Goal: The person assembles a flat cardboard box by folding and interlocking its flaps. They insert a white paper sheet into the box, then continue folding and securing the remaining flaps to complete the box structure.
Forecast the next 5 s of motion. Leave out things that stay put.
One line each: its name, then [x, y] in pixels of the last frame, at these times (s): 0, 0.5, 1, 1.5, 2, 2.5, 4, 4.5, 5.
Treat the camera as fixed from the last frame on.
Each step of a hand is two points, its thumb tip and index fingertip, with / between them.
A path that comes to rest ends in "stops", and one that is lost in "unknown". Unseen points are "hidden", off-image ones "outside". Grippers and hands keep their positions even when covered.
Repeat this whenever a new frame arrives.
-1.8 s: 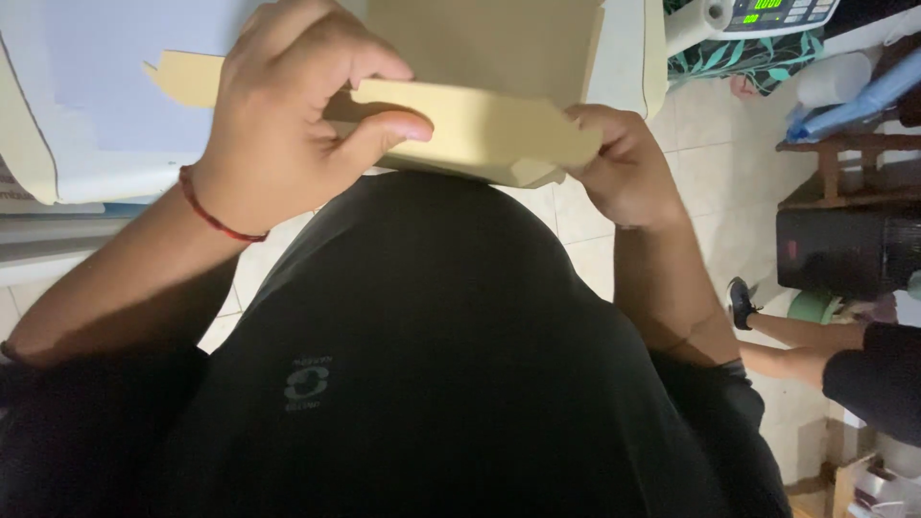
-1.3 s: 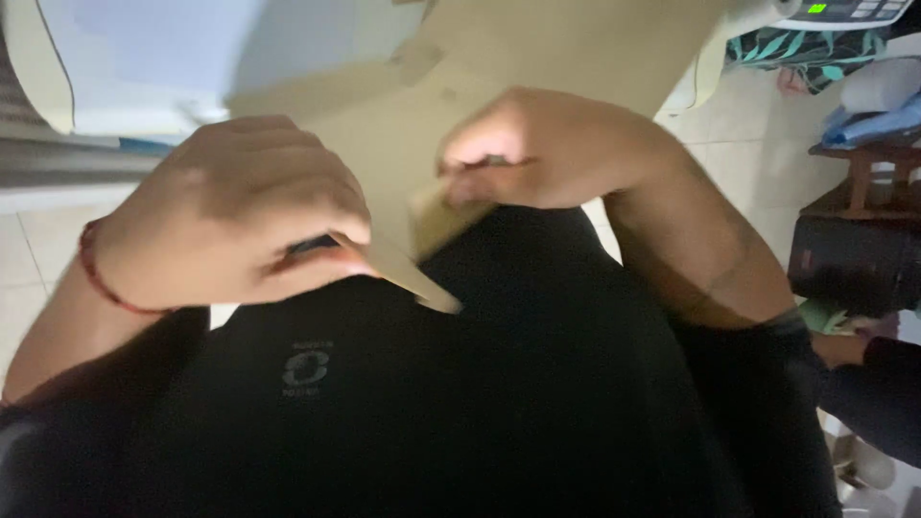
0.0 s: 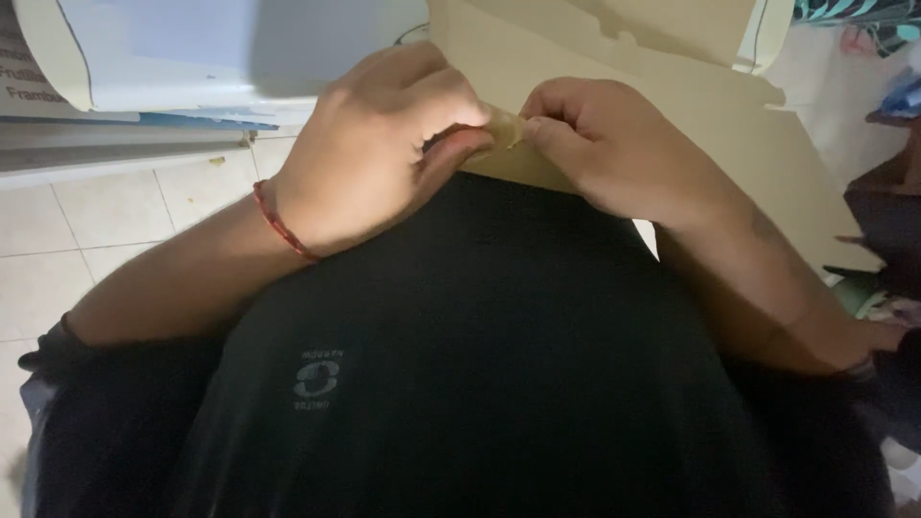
flat brown cardboard box blank: [633, 122] [641, 137] [661, 133] [675, 134] [691, 100] [759, 13] [408, 71] stops
left hand: [501, 130]/[503, 125] [505, 114]/[495, 129] [486, 127]/[522, 140] [527, 152]/[536, 160] [450, 17]/[448, 24] [442, 23]/outside [560, 153]/[541, 160] [543, 146]/[490, 149] [536, 138]/[492, 149]
right hand: [532, 121]/[534, 149] [538, 134]/[542, 160] [582, 175]/[582, 182] [573, 172]/[569, 175] [728, 131]/[725, 111] outside [609, 173]/[631, 160] [612, 159]/[628, 155] [577, 173]/[585, 167]

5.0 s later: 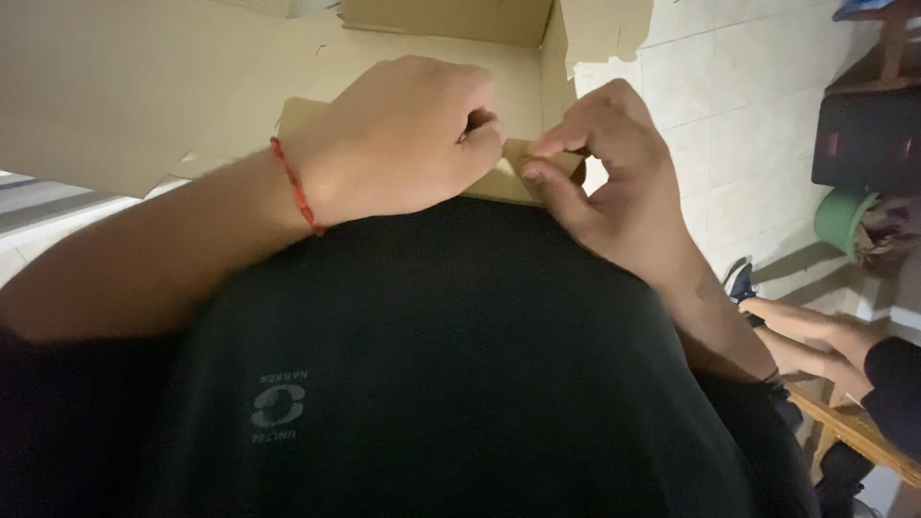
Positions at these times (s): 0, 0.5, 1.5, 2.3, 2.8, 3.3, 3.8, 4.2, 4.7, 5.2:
flat brown cardboard box blank: [331, 75] [330, 67] [316, 52] [378, 2] [445, 37] [473, 22] [514, 0] [472, 81] [469, 65] [458, 67]
left hand: [484, 124]/[438, 142] [502, 128]/[468, 136] [489, 163]/[457, 121] [203, 190]/[211, 179] [314, 44]/outside unknown
right hand: [530, 159]/[538, 152] [541, 162]/[554, 169] [544, 148]/[558, 118] [713, 84]/[707, 117] [713, 43]/[697, 71] [789, 23]/outside [627, 10]/[603, 23] [545, 107]/[545, 128] [532, 124]/[542, 120] [505, 109]/[523, 117]

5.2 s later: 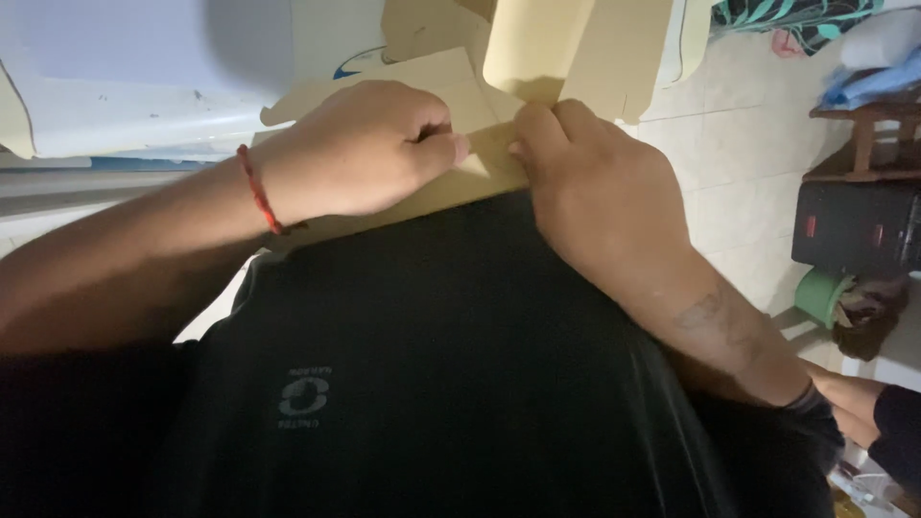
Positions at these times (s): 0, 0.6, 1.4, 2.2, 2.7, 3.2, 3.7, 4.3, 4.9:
flat brown cardboard box blank: [489, 108] [449, 83] [485, 11] outside [440, 74] [488, 117] [487, 130] [482, 127] [472, 123]
left hand: [463, 143]/[403, 172] [453, 148]/[412, 170] [135, 9]/outside outside [495, 158]/[474, 145] [426, 119]/[463, 107] [469, 146]/[437, 131] [453, 162]/[434, 140] [450, 135]/[418, 126]
right hand: [526, 146]/[542, 153] [513, 156]/[484, 119] [732, 90]/[659, 74] [645, 97]/[692, 41] [509, 142]/[517, 118] [521, 154]/[536, 162] [524, 180]/[506, 187] [503, 177]/[483, 180] [487, 153]/[500, 171]

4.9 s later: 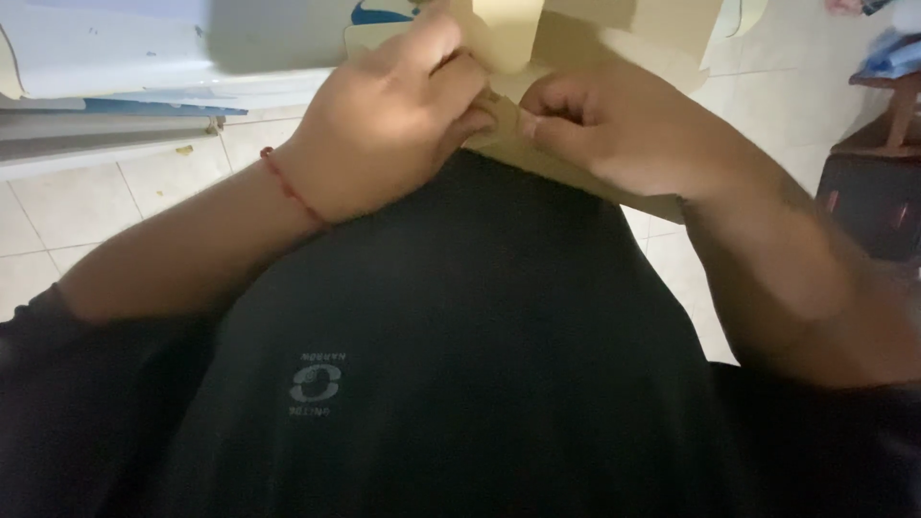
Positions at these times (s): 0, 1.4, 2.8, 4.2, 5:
flat brown cardboard box blank: [511, 94] [531, 89] [544, 81] [546, 77] [560, 72]
left hand: [487, 106]/[452, 95] [486, 100]/[472, 109] [505, 113]/[536, 92] [520, 106]/[494, 102] [494, 102]/[508, 116]
right hand: [525, 127]/[537, 148] [526, 116]/[549, 141] [527, 154]/[544, 154] [542, 120]/[550, 129] [547, 130]/[558, 138]

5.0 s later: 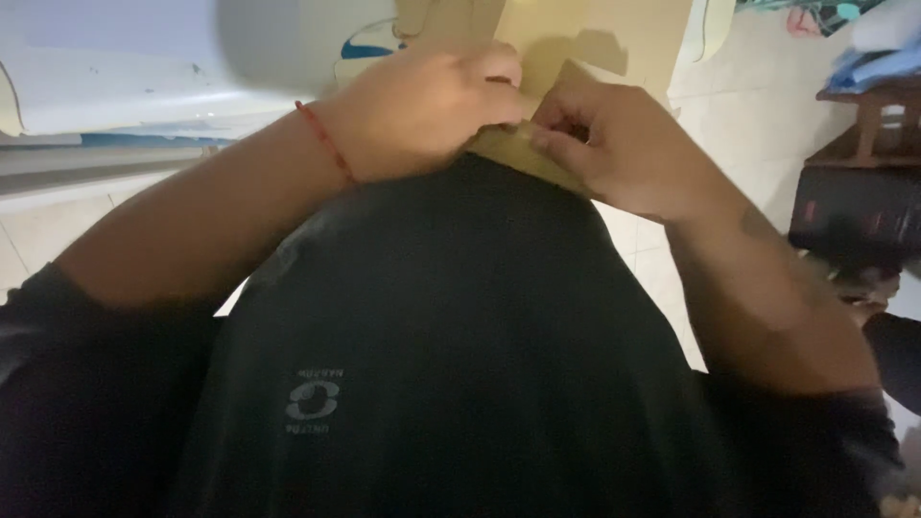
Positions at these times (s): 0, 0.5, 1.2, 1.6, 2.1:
flat brown cardboard box blank: [547, 79] [548, 71] [549, 75] [536, 87] [502, 93]
left hand: [483, 109]/[497, 122] [509, 121]/[495, 122] [487, 116]/[498, 132] [479, 99]/[481, 104] [453, 81]/[437, 93]
right hand: [535, 135]/[546, 143] [531, 133]/[546, 144] [533, 133]/[556, 144] [545, 135]/[554, 140] [562, 146]/[569, 139]

